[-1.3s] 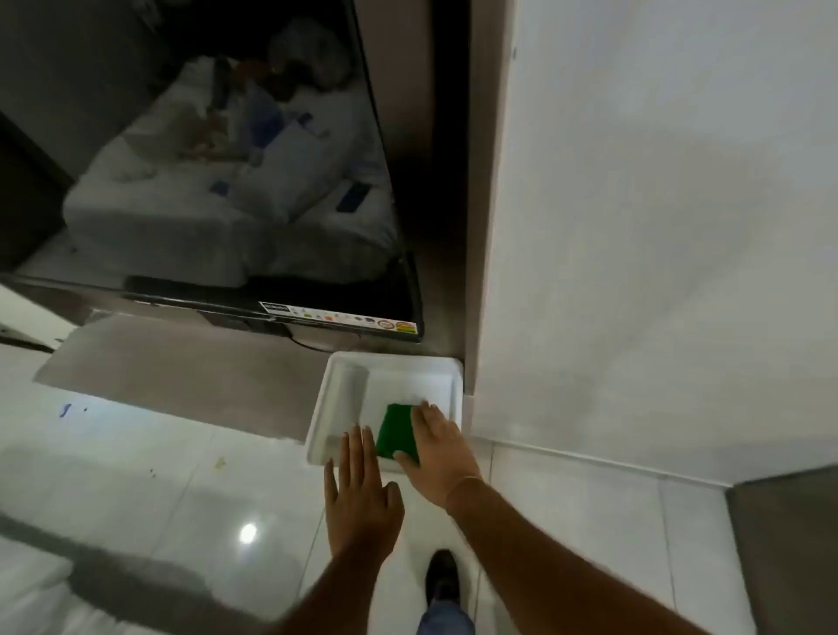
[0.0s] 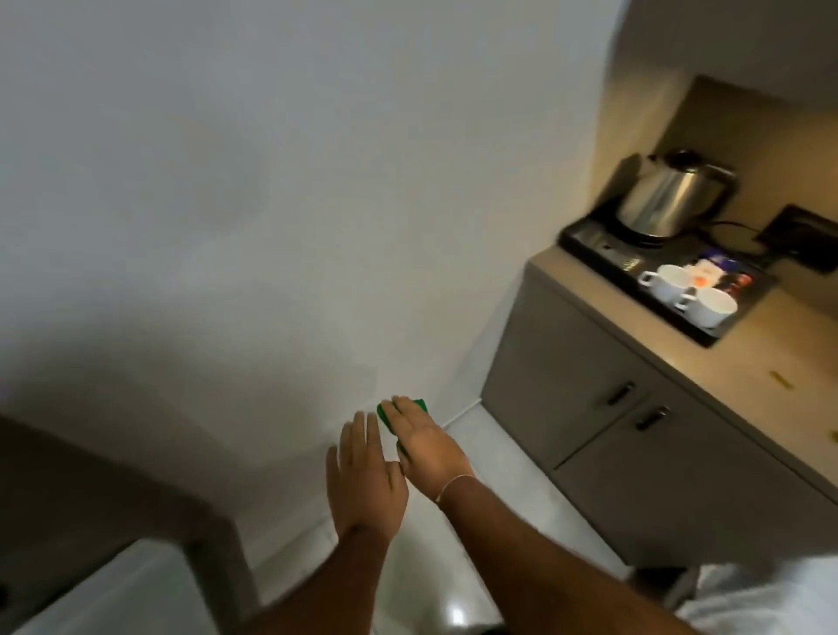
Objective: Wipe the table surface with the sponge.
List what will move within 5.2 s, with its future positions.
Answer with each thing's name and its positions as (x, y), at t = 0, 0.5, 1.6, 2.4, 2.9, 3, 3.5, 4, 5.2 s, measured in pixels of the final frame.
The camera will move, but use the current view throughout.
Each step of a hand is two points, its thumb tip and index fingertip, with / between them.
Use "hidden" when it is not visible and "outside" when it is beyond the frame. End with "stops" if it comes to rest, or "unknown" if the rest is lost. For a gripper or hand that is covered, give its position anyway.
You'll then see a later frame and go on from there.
green sponge: (402, 415) (719, 344) (797, 393) outside (826, 401) outside (759, 392) outside (498, 376)
left hand: (394, 457)/(368, 412) (675, 368)/(671, 320) (748, 406)/(721, 353) (740, 428)/(722, 352) (737, 429)/(723, 351) (737, 430)/(722, 352) (730, 429)/(721, 347) (734, 432)/(722, 352) (463, 416)/(435, 375)
right hand: (407, 440)/(389, 400) (722, 369)/(719, 330) (766, 402)/(784, 371) outside (812, 421)/(805, 385) outside (728, 403)/(736, 370) outside (503, 383)/(491, 365)

